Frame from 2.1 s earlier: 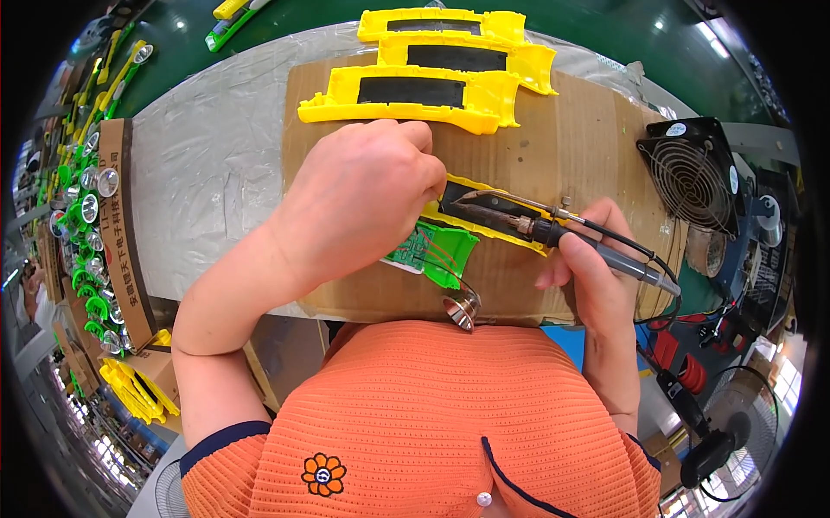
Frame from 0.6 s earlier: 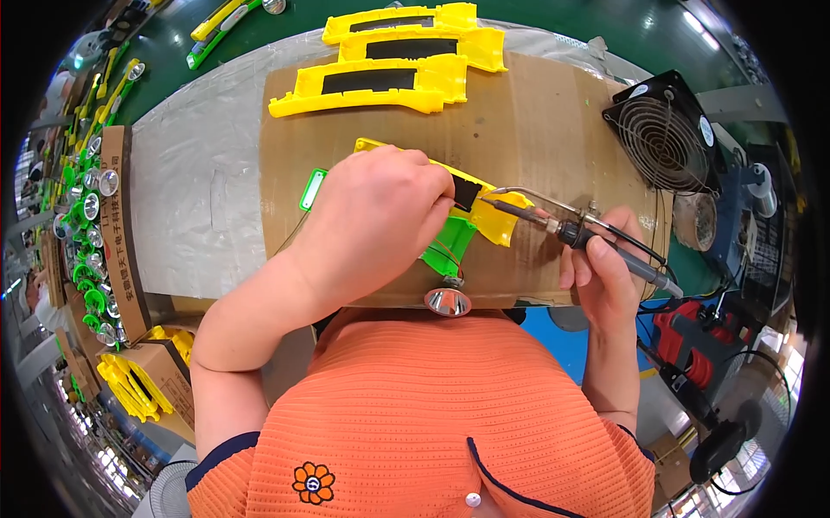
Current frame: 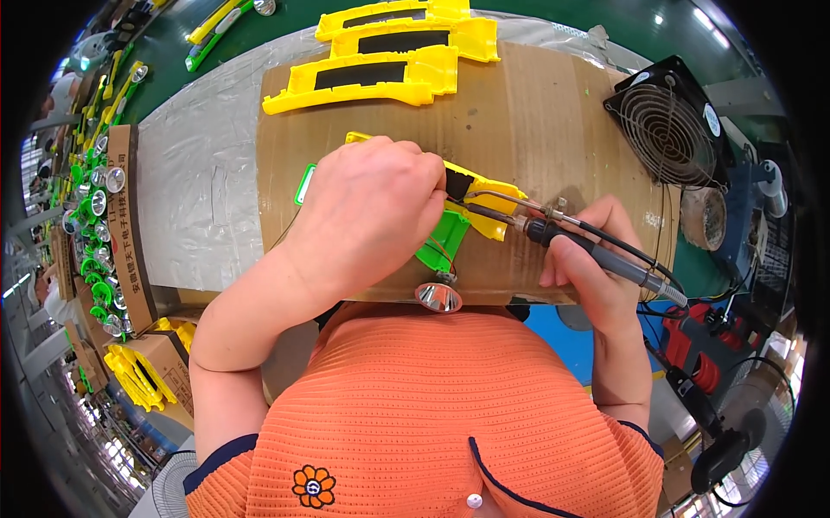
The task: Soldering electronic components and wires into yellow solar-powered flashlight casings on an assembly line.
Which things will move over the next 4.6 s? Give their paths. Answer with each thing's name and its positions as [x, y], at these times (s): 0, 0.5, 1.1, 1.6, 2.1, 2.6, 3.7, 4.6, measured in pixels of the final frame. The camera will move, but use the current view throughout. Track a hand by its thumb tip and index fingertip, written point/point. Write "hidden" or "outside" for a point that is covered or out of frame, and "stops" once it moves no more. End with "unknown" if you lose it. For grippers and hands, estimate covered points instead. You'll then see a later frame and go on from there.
soldering iron: [542, 232] [554, 235] [560, 191] [585, 222] [555, 237] [542, 261] [510, 268] [501, 268]
left hand: [430, 191]/[418, 187] [429, 187]/[419, 186] [421, 169]/[412, 169] [418, 214]/[406, 203] [300, 217]/[286, 198] [328, 228]/[334, 188] [370, 227]/[378, 220] [372, 224]/[382, 217]
right hand: [555, 244]/[574, 235] [565, 244]/[584, 236] [586, 199]/[588, 205] [607, 229]/[610, 230] [580, 243]/[579, 238] [563, 268]/[568, 257] [525, 277]/[546, 262] [513, 279]/[535, 266]

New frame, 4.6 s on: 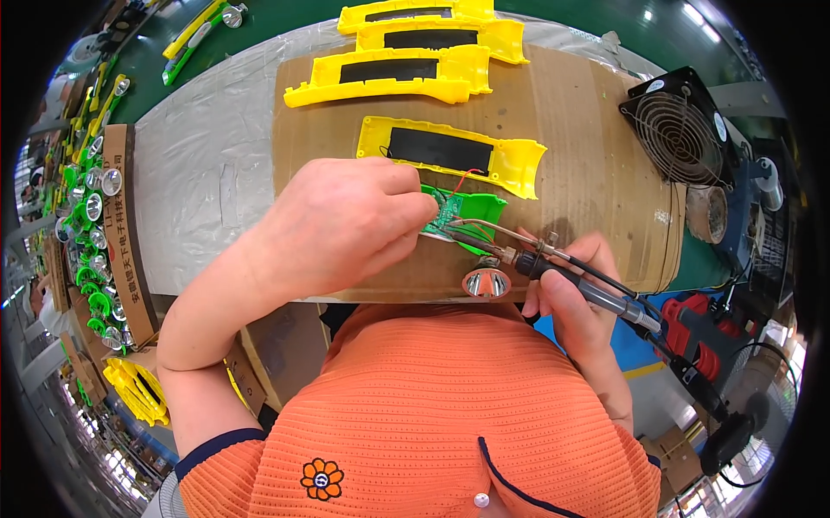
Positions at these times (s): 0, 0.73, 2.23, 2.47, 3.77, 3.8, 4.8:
soldering iron: [532, 265] [613, 214] [623, 197] [631, 206] [622, 201] [627, 207] [640, 201]
yellow solar panel casing: [446, 153] [458, 155] outside stops
left hand: [404, 224]/[417, 216] [411, 159]/[432, 134] [119, 209]/[110, 210] [116, 235]/[119, 235] [413, 37]/outside [423, 43]/outside [90, 230]/[98, 247]
right hand: [545, 276]/[564, 262] [632, 220]/[630, 230] [643, 205]/[629, 232] [645, 209]/[636, 234] [638, 209]/[629, 225] [639, 212]/[631, 226] [657, 213]/[645, 232]

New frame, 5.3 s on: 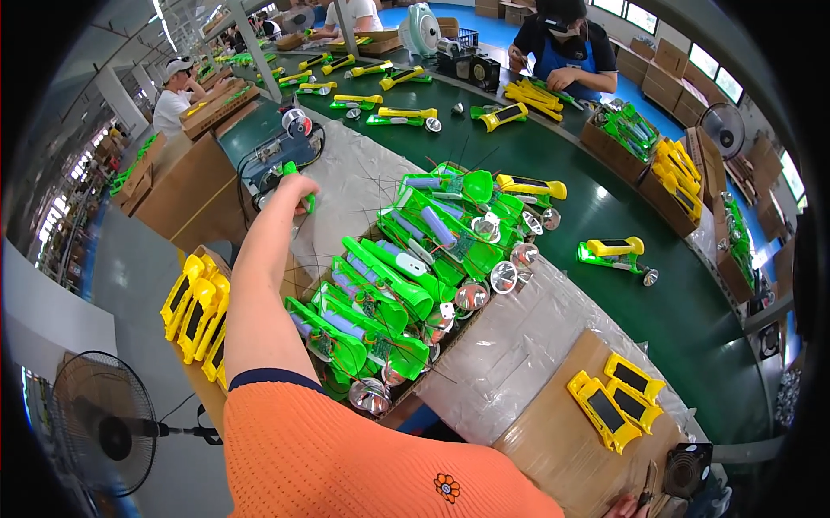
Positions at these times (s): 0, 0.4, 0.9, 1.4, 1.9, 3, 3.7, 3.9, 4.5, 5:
soldering iron: [645, 499] [643, 499] [645, 497] [643, 503] [644, 504] [641, 502] [640, 502] [640, 502] [639, 503] [619, 517]
green flashlight body with battery and reflector: [302, 188] [297, 196] [347, 160] [604, 488] [594, 456] [604, 461] [595, 456] [593, 455] [587, 452] [581, 456]
left hand: [314, 193]/[307, 194] [305, 196]/[301, 194] [338, 189]/[346, 159] [570, 478]/[598, 466] [567, 439]/[594, 432] [584, 437]/[603, 438] [572, 445]/[590, 439] [572, 445]/[589, 440] [562, 446]/[586, 441] [555, 450]/[581, 448]
right hand: [650, 506]/[636, 514] [649, 506]/[638, 512] [650, 503]/[635, 515] [644, 510]/[634, 516] [647, 512]/[643, 508] [643, 511]/[642, 510] [642, 509]/[640, 512] [643, 509]/[642, 511] [643, 510]/[643, 510] outside/[627, 517]

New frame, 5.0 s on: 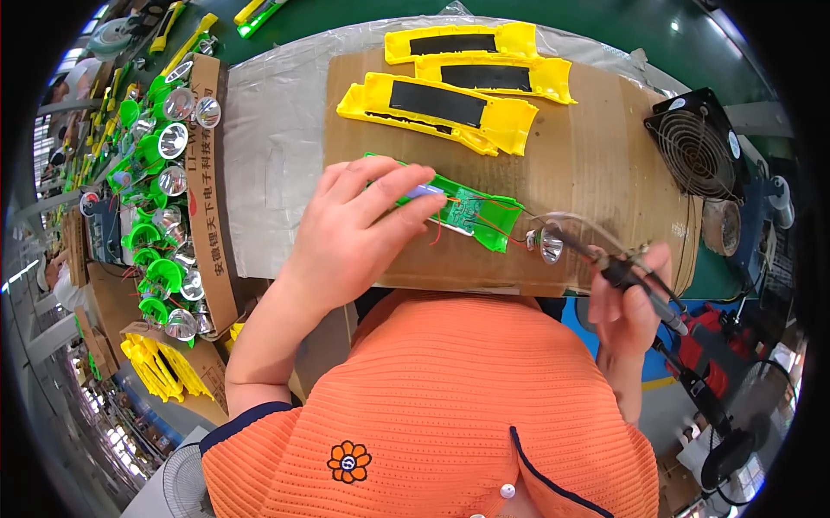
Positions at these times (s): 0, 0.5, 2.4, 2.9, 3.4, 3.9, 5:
soldering iron: [620, 273] [582, 258] [552, 259] [589, 260] [543, 256] [614, 239] [633, 224]
yellow solar panel casing: [441, 104] [441, 104] [441, 104] [441, 104] [441, 104] [441, 104] [442, 164]
left hand: [411, 220]/[437, 194] [441, 225]/[454, 217] [438, 220]/[443, 210] stops
right hand: [636, 288]/[639, 268] [594, 273]/[608, 256] [564, 266]/[584, 258] [601, 270]/[613, 261] [550, 275]/[571, 256] [630, 249]/[633, 249] [649, 235]/[647, 239]

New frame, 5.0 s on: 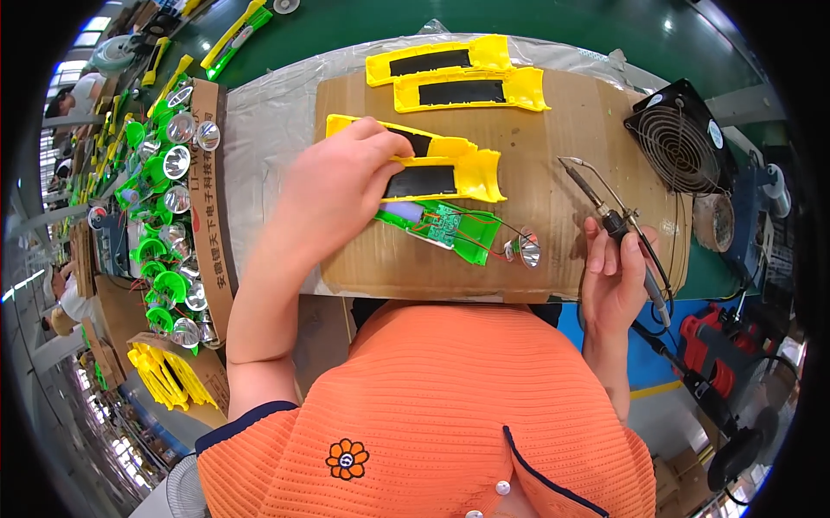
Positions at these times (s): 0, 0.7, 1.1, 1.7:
soldering iron: [615, 225] [617, 226] [595, 231] [574, 236]
yellow solar panel casing: [421, 179] [475, 188] stops
left hand: [395, 162]/[402, 151] [498, 241]/[521, 232] [401, 170]/[404, 160] [466, 198]/[472, 195]
right hand: [632, 235]/[629, 239] [633, 238]/[632, 241] [610, 238]/[619, 232] [593, 237]/[603, 236]

